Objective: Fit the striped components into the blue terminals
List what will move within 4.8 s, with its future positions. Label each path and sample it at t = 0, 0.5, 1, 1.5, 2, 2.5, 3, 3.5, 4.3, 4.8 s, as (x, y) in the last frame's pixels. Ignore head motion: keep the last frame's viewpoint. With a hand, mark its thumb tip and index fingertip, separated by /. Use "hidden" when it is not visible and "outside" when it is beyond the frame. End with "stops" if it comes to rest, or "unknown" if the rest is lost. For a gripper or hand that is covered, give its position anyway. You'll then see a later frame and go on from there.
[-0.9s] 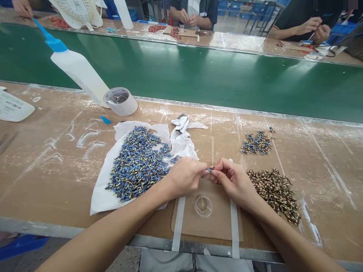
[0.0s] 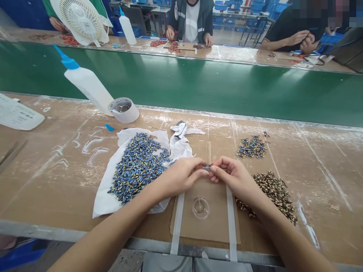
wooden toothpick: (199, 204) (199, 204) (199, 204) (199, 204) (201, 208) (211, 196) (216, 171) (214, 172) (208, 205) (197, 207)
blue terminal: hidden hidden hidden hidden (204, 168) (208, 175) stops
left hand: (204, 171)/(206, 173) (165, 165)/(162, 166) (167, 161)/(166, 163) (182, 154)/(184, 159) (202, 168)/(209, 168) (206, 176)/(212, 177) stops
right hand: (212, 168)/(213, 172) (256, 143)/(257, 140) (252, 145)/(250, 145) (212, 181)/(210, 184) (200, 205)/(203, 208) (211, 187)/(214, 191) (221, 169)/(222, 169) (219, 171)/(220, 171) (213, 204)/(213, 207) (253, 164)/(254, 168)

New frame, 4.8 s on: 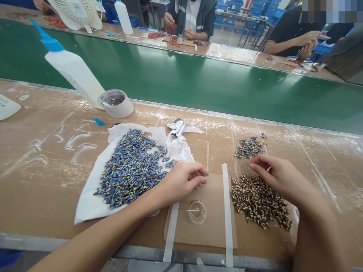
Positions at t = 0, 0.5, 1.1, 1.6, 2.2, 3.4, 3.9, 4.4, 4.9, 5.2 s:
brown and gold striped component: hidden hidden (226, 164) (209, 172) (210, 175) (206, 180) (210, 175) (211, 171) (210, 176) (210, 178)
left hand: (204, 180)/(208, 180) (204, 179)/(208, 179) (206, 181)/(207, 178) (205, 181)/(206, 183) (205, 181)/(206, 183) (198, 178)/(197, 186) (204, 177)/(202, 183) (204, 176)/(203, 182) (200, 179)/(199, 189) (199, 182)/(200, 190)
right hand: (252, 165)/(252, 169) (245, 174)/(246, 178) (233, 168)/(228, 169) (217, 177)/(208, 175) (213, 178)/(212, 178) (207, 183)/(212, 187) (210, 179)/(213, 183) (212, 176)/(214, 177) (210, 181)/(217, 185) (209, 183)/(217, 186)

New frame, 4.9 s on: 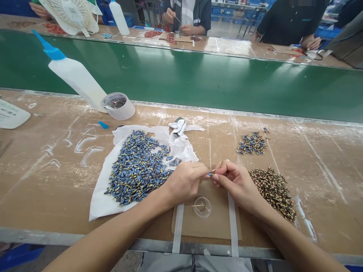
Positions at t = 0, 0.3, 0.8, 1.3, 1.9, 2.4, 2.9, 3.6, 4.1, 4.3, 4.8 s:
left hand: (203, 175)/(202, 185) (203, 178)/(204, 186) (203, 172)/(202, 181) (205, 173)/(203, 181) (206, 177)/(204, 186) (205, 173)/(205, 183) (202, 179)/(207, 188) (209, 173)/(207, 186) (205, 178)/(209, 188) (205, 178)/(207, 189) (162, 146)/(159, 150)
right hand: (213, 177)/(220, 180) (212, 179)/(220, 181) (214, 174)/(215, 177) (216, 173)/(215, 174) (214, 175)/(217, 181) (214, 173)/(216, 176) (213, 176)/(216, 182) (217, 169)/(218, 176) (213, 174)/(215, 183) (213, 173)/(214, 183) (257, 140)/(254, 143)

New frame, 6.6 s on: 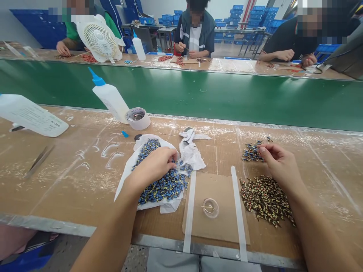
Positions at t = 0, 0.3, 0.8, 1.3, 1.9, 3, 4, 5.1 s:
wooden toothpick: (206, 207) (206, 207) (206, 207) (206, 207) (206, 207) hidden (225, 177) (220, 176)
blue terminal: hidden hidden hidden hidden (191, 158) (208, 176) (217, 182) (216, 180)
left hand: (174, 165)/(175, 165) (175, 165)/(175, 165) (173, 159)/(175, 163) (177, 163)/(178, 166) (188, 160)/(188, 163) (204, 177)/(208, 179) (218, 184)/(217, 183) (218, 184)/(217, 185)
right hand: (260, 149)/(258, 149) (261, 149)/(258, 149) (260, 149)/(257, 149) (257, 150)/(254, 150) (257, 150)/(255, 150) (203, 212)/(201, 211) (231, 171)/(230, 172) (225, 174)/(224, 175)

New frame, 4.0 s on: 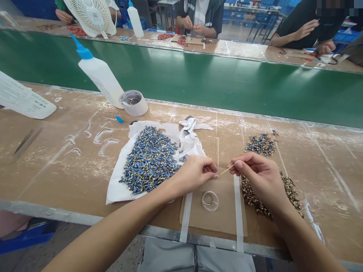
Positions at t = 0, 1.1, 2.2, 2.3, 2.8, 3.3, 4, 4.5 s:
wooden toothpick: (227, 170) (221, 169) (214, 199) (211, 198) stops
brown and gold striped component: hidden hidden hidden hidden hidden (244, 162) (242, 161) (235, 161)
right hand: (235, 164)/(232, 166) (226, 167)/(226, 168) (220, 197)/(216, 199) (218, 198)/(212, 196) (257, 171)/(255, 173) (250, 161)/(245, 163) (246, 162)/(244, 164) (243, 166)/(235, 160)

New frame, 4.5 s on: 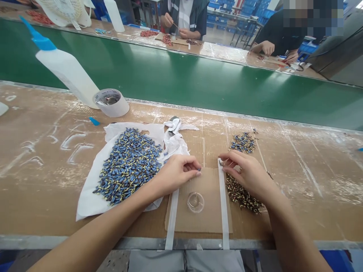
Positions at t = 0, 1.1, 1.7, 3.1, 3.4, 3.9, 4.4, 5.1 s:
blue terminal: (199, 172) (203, 167) (203, 167) (203, 173) (203, 174) (207, 166) (205, 168) (202, 172)
brown and gold striped component: (221, 162) (207, 166) (207, 165) (206, 171) (206, 171) (212, 165) (208, 167) (206, 171)
left hand: (201, 174)/(201, 173) (200, 170)/(206, 169) (200, 167)/(200, 172) (199, 170)/(199, 179) (199, 172)/(198, 179) (204, 172)/(204, 173) (203, 171)/(202, 177) (195, 176)/(196, 183)
right hand: (228, 167)/(221, 161) (210, 170)/(210, 169) (209, 169)/(210, 172) (207, 174)/(211, 180) (205, 174)/(211, 180) (213, 167)/(215, 170) (211, 169)/(211, 170) (207, 173)/(210, 178)

